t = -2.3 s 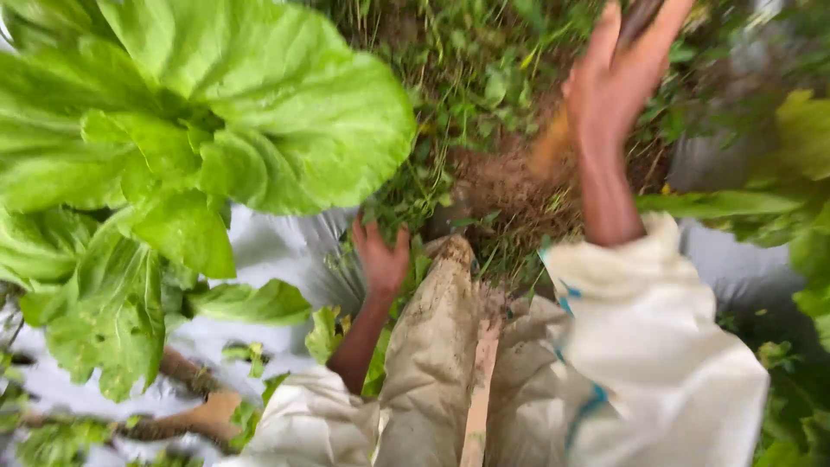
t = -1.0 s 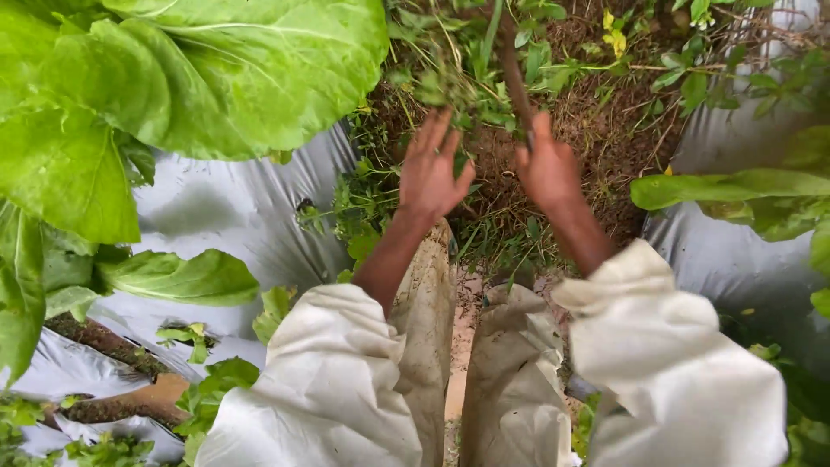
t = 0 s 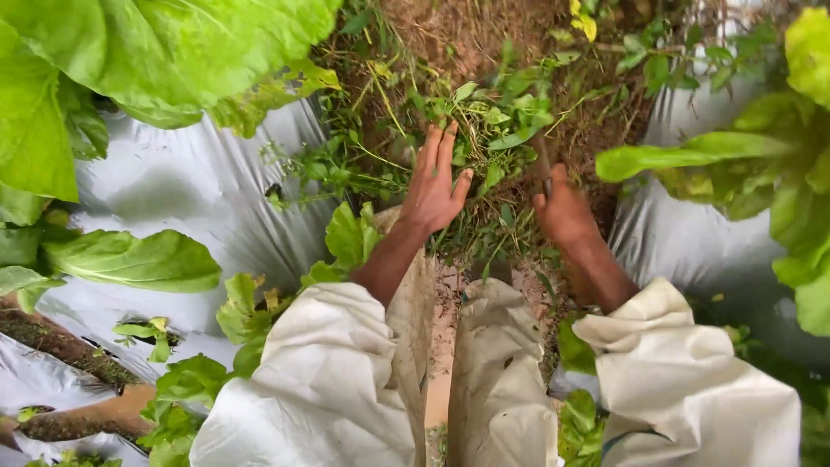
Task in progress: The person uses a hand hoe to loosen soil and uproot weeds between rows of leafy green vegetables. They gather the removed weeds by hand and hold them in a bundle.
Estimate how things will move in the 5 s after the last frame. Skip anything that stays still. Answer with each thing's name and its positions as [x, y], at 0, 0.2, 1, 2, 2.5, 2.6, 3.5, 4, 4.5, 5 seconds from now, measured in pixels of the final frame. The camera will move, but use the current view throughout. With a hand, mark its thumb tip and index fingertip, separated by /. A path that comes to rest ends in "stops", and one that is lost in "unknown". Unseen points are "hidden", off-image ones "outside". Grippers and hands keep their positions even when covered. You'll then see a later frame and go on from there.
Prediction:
hand hoe with curved blade and wooden handle: [542, 158] [548, 205] [464, 30] [520, 147] [534, 189] [536, 217] [555, 198] [558, 200] [543, 106] [527, 86]
bundle of green weeds: [490, 130] [510, 170] [434, 171] [483, 187] [495, 197] [504, 211] [501, 208] [510, 198] [471, 208] [471, 208]
left hand: [467, 169]/[454, 125] [484, 185]/[483, 150] [425, 165]/[428, 147] [482, 179]/[464, 142] [494, 201]/[481, 166] [494, 212]/[484, 180] [489, 223]/[474, 189] [513, 219]/[487, 176] [396, 140]/[411, 155] [412, 129]/[416, 131]
right hand: [538, 201]/[553, 174] [546, 245]/[553, 226] [466, 45]/[467, 7] [523, 189]/[531, 175] [529, 223]/[536, 207] [535, 251]/[544, 235] [560, 235]/[565, 224] [565, 234]/[564, 225] [539, 125]/[542, 116] [518, 97]/[519, 75]

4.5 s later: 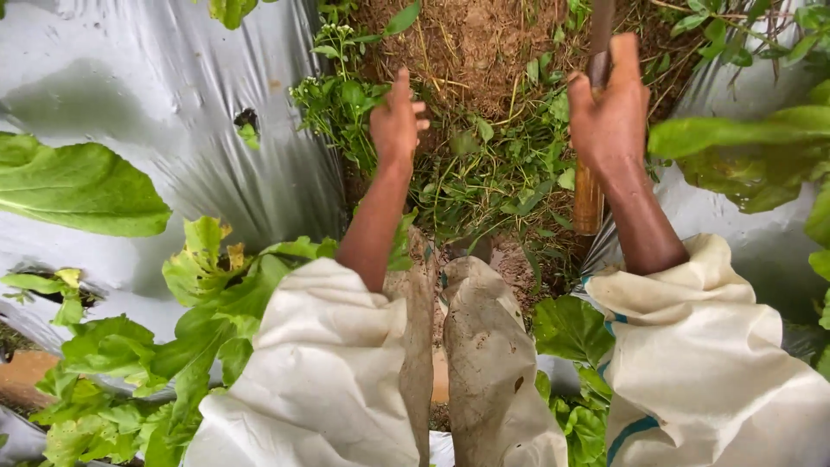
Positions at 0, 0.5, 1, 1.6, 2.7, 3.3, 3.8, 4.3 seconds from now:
hand hoe with curved blade and wooden handle: [599, 58] [581, 32] [563, 38] [585, 139] [557, 213] [624, 227] [664, 286] [625, 241]
bundle of green weeds: [499, 171] [499, 171] [499, 171] [513, 163] [489, 190] [502, 178] [525, 172] [540, 170]
left hand: [408, 80]/[418, 103] [429, 70]/[427, 75] [438, 96]/[436, 92] [488, 178]/[490, 177] [404, 172]/[388, 154] [389, 131]/[342, 126] [494, 185]/[457, 147] [514, 204]/[451, 154]
right hand: [587, 82]/[598, 68] [566, 45]/[576, 17] [548, 61]/[558, 32] [577, 180]/[587, 168] [545, 244]/[559, 238] [608, 260]/[621, 252] [649, 304]/[650, 299] [610, 254]/[611, 247]

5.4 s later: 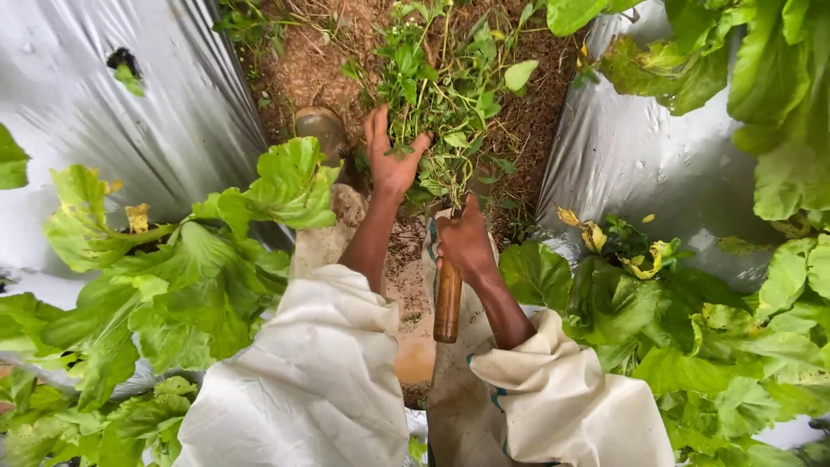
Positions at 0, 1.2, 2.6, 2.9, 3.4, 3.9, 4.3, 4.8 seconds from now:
hand hoe with curved blade and wooden handle: [456, 210] outside hidden hidden hidden hidden hidden outside
bundle of green weeds: [444, 97] [517, 413] hidden hidden hidden hidden hidden hidden
left hand: [428, 134]/[388, 101] [402, 290]/[282, 211] unknown
right hand: [443, 221]/[465, 198] outside unknown

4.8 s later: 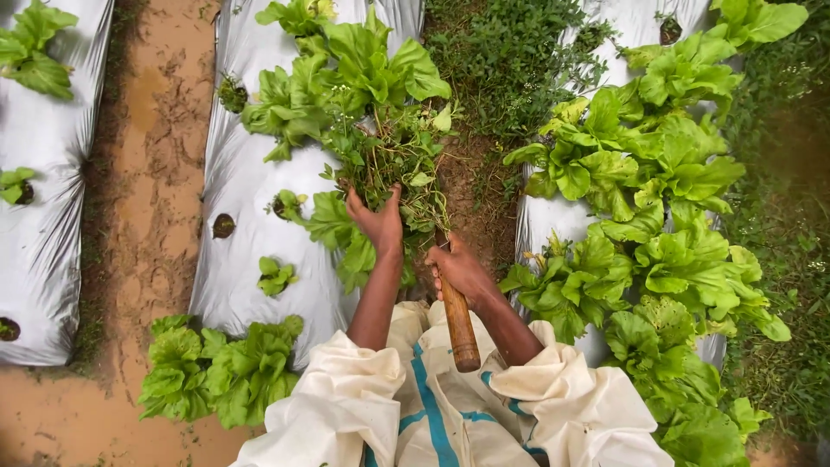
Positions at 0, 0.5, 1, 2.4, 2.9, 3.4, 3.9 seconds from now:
hand hoe with curved blade and wooden handle: [442, 241] [465, 300] [467, 363] [418, 208] [411, 202] [410, 186] [409, 182]
bundle of green weeds: [393, 156] [397, 221] [383, 284] [381, 182] [372, 179] [371, 159] [372, 150]
left hand: [399, 184]/[352, 187] [408, 249]/[358, 255] [399, 302]/[350, 313] [385, 193]/[364, 204] [378, 190]/[356, 202] [377, 169]/[354, 181] [378, 161]/[355, 170]
right hand: [432, 260]/[434, 247] [460, 318]/[471, 285] [463, 389]/[468, 343] [414, 215]/[416, 208] [408, 210]/[407, 207] [406, 192]/[412, 182] [408, 189]/[407, 182]

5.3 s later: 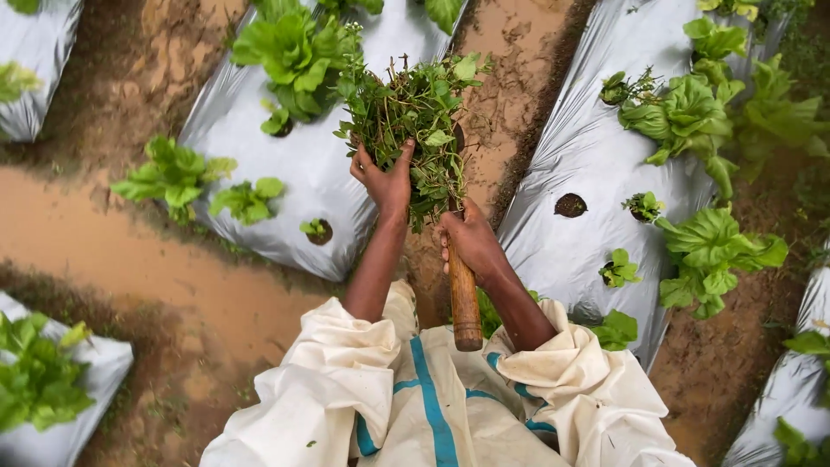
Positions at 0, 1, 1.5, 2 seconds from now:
hand hoe with curved blade and wooden handle: [456, 208] [491, 115] [517, 48] outside
bundle of green weeds: [409, 119] [455, 37] outside outside
left hand: [410, 145]/[361, 148] [451, 63]/[402, 68] [488, 0]/[440, 5] outside
right hand: [445, 224]/[446, 212] [478, 122]/[486, 117] [505, 48]/[523, 60] outside/[539, 3]

